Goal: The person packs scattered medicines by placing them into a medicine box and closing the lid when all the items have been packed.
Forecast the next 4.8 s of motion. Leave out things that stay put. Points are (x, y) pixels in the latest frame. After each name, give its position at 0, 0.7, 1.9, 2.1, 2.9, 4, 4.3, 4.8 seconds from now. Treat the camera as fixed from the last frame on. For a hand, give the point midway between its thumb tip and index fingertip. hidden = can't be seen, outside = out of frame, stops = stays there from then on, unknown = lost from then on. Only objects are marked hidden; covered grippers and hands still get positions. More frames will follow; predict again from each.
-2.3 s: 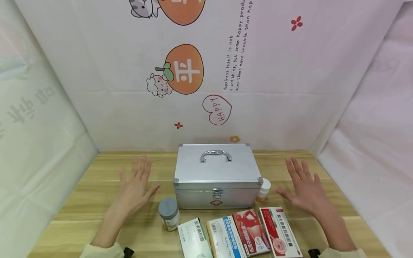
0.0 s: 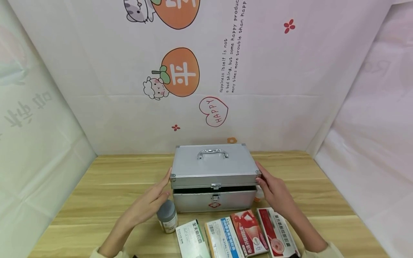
silver metal medicine case: (215, 177) (214, 176) (214, 175) (215, 175) (214, 173) (213, 168) (213, 167) (212, 164)
left hand: (174, 179) (174, 169) (174, 161) (174, 160) (174, 153) (176, 143) (176, 141) (176, 138)
right hand: (261, 170) (263, 164) (263, 157) (263, 155) (261, 149) (259, 141) (258, 138) (256, 135)

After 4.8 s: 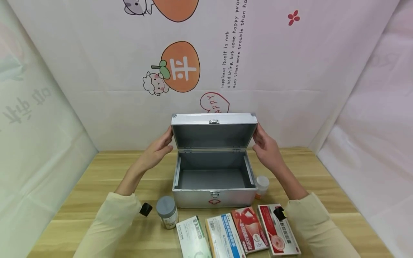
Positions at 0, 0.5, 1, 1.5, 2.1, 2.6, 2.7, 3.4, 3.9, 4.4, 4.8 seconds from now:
left hand: (177, 135) (177, 132) (178, 129) (178, 127) (178, 126) (178, 128) (177, 129) (176, 150) (180, 164) (181, 170) (181, 171)
right hand: (258, 131) (257, 129) (256, 126) (256, 126) (255, 124) (256, 125) (256, 126) (265, 133) (266, 145) (268, 157) (270, 170)

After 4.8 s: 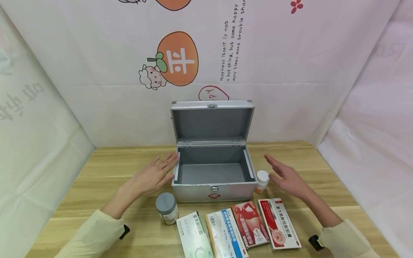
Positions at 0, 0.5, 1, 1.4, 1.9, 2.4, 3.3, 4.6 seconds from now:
white pill bottle with orange label: (261, 181) (261, 181) (262, 181) (262, 181) (262, 181) (263, 182) (266, 181) (271, 173)
right hand: (270, 165) (267, 173) (264, 179) (264, 181) (264, 182) (266, 182) (270, 182) (276, 174)

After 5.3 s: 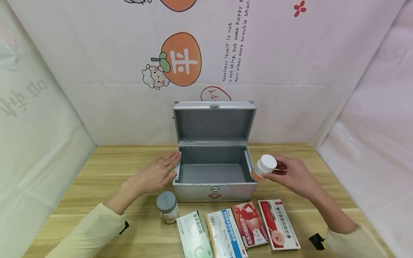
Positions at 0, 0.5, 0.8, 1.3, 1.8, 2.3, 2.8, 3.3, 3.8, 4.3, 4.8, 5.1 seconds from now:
white pill bottle with orange label: (264, 168) (255, 166) (248, 166) (232, 165) (220, 164) (208, 165) (197, 166) (191, 168) (187, 171) (184, 172) (185, 176) (186, 175)
right hand: (269, 170) (259, 168) (252, 168) (236, 168) (224, 168) (212, 167) (200, 168) (194, 170) (191, 173) (189, 175) (190, 178) (190, 179)

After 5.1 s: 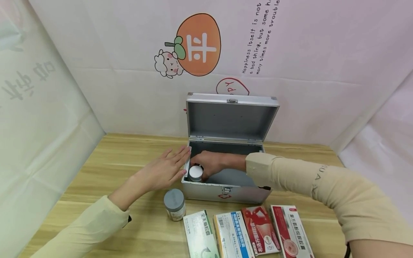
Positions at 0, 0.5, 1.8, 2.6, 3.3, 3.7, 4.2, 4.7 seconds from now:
right hand: (200, 177) (199, 179) (221, 177) (230, 198) (256, 213) (271, 216) (290, 218) (297, 219)

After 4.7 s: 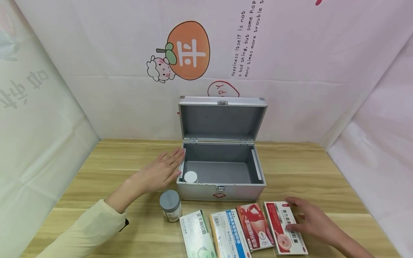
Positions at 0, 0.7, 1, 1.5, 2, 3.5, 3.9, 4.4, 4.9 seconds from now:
white medicine carton with red stripe: (285, 228) (286, 226) (286, 224) (285, 223) (283, 218) (295, 218) (299, 216) (304, 207) (294, 194)
right hand: (289, 213) (287, 212) (288, 209) (285, 214) (285, 208) (298, 207) (302, 202) (306, 193) (294, 182)

